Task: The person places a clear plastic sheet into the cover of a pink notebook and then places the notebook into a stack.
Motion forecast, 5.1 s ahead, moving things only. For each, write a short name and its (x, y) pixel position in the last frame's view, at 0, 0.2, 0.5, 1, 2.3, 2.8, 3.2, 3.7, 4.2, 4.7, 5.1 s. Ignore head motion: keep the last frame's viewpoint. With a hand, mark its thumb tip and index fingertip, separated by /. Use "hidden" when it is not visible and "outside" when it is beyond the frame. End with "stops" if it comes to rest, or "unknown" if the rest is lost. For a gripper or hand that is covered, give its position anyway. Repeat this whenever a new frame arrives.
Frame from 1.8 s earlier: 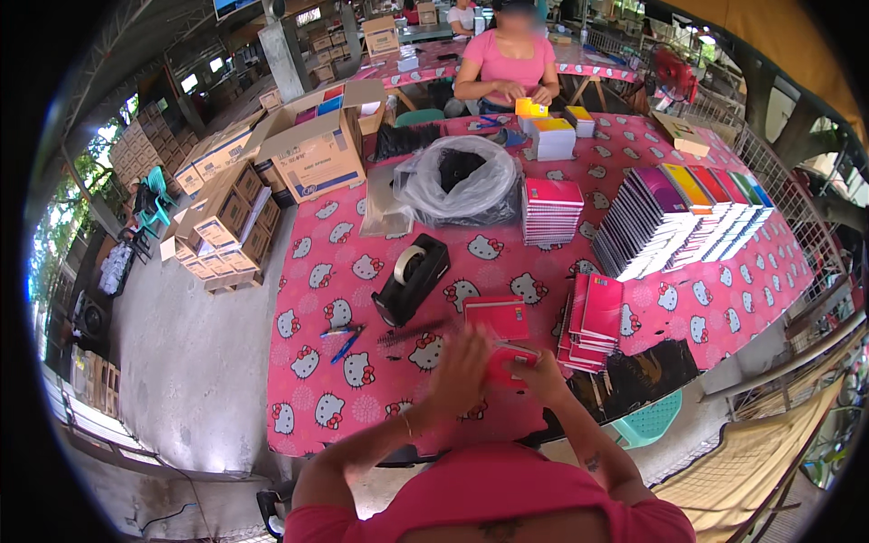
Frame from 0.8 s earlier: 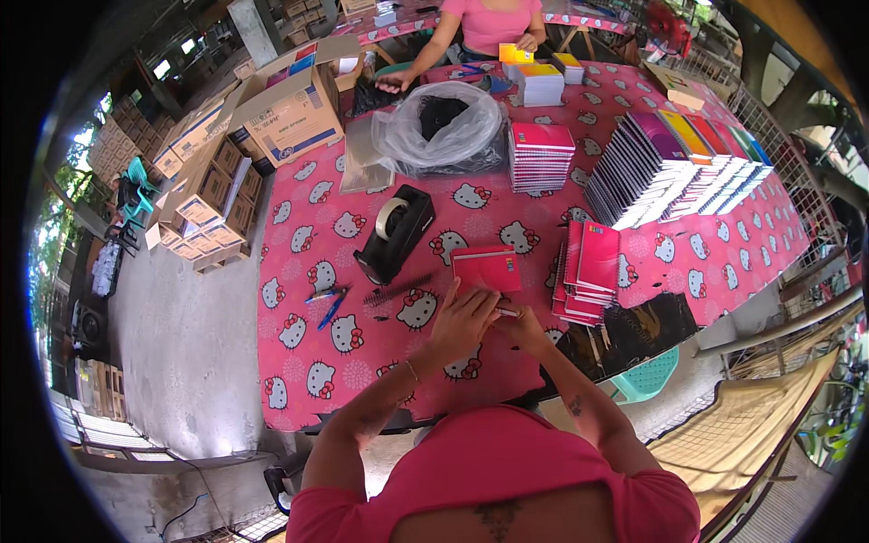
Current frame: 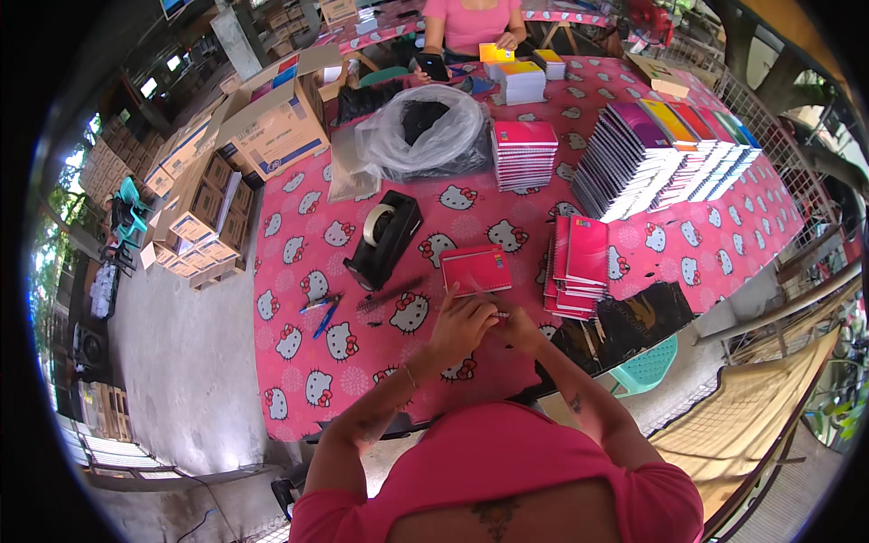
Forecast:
pink spiral notebook: (496, 318) (494, 322) (494, 325) (497, 339) (538, 268) (585, 251) stops
pink spiral notebook: (477, 270) (477, 270) (477, 270) (477, 270) (478, 273) (480, 268) (488, 318) stops
black spiral binding coil: (391, 292) (391, 292) (391, 292) (391, 292) (391, 292) (391, 292) (391, 292) (388, 288) (421, 312) (412, 312) (402, 316)
left hand: (493, 319)/(491, 309) (492, 320)/(491, 311) (493, 321)/(491, 314) (497, 332)/(496, 320) (483, 290)/(484, 268) (463, 289)/(472, 272) (467, 325)/(467, 298) (406, 288)/(400, 276) (439, 309)/(436, 297) (441, 310)/(438, 300) (457, 313)/(454, 301)
right hand: (485, 329)/(478, 307) (510, 329)/(503, 309) (515, 326)/(510, 317) (510, 326)/(511, 316) (542, 303)/(544, 263) (512, 311)/(527, 265) (494, 324)/(501, 298) (500, 314)/(508, 299) (497, 320)/(491, 306) stops

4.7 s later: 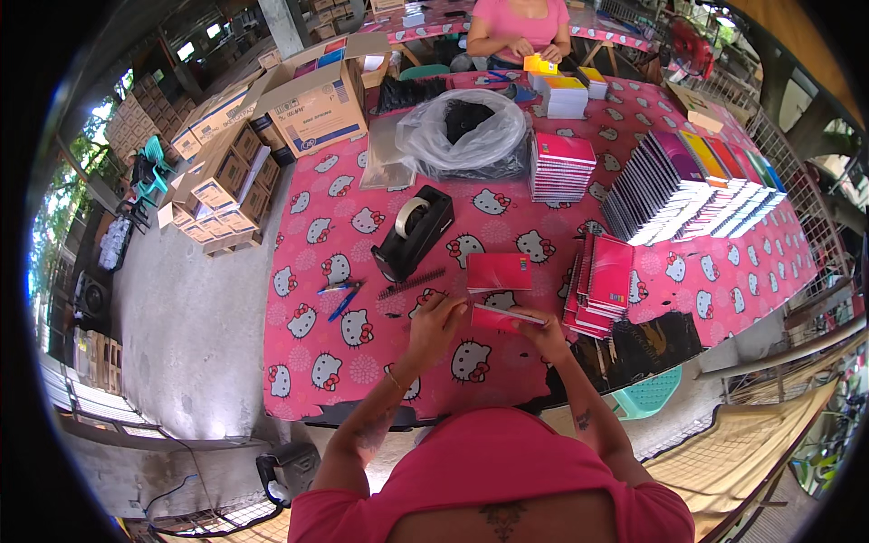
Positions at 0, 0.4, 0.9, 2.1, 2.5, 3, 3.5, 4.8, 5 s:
black spiral binding coil: (437, 307) (426, 309) (447, 305) (430, 309) (447, 289) (481, 292) (504, 291) hidden hidden
left hand: (464, 309)/(463, 299) (479, 314)/(478, 302) (486, 308)/(482, 294) (478, 312)/(477, 302) (489, 309)/(483, 280) (503, 333)/(490, 288) (507, 340)/(499, 299) (516, 331)/(516, 299) (530, 347)/(525, 300)
right hand: (516, 325)/(511, 313) (517, 328)/(512, 316) (523, 324)/(519, 309) (521, 327)/(517, 313) (519, 322)/(518, 306) (519, 317)/(516, 302) (518, 314)/(515, 301) (519, 323)/(538, 273) (518, 322)/(541, 271)

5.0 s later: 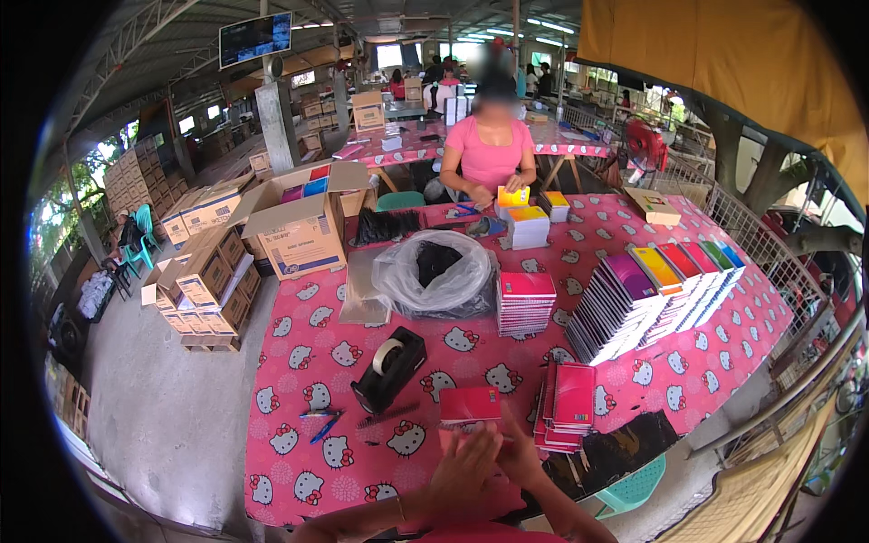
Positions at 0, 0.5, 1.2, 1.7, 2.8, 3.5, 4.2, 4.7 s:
pink spiral notebook: (486, 445) (492, 460) (489, 462) (488, 460) (481, 464) (480, 452) (478, 461) (508, 422)
left hand: (502, 468)/(494, 429) (490, 460)/(485, 448) (486, 459)/(482, 451) (484, 463)/(485, 450) (482, 460)/(474, 452) (481, 450)/(479, 439) (482, 455)/(478, 449) (492, 430)/(495, 420)
right hand: (489, 448)/(507, 402) (489, 464)/(489, 427) (497, 463)/(493, 449) (498, 459)/(492, 447) (491, 463)/(485, 446) (497, 450)/(490, 437) (498, 455)/(495, 448) (513, 437)/(518, 424)

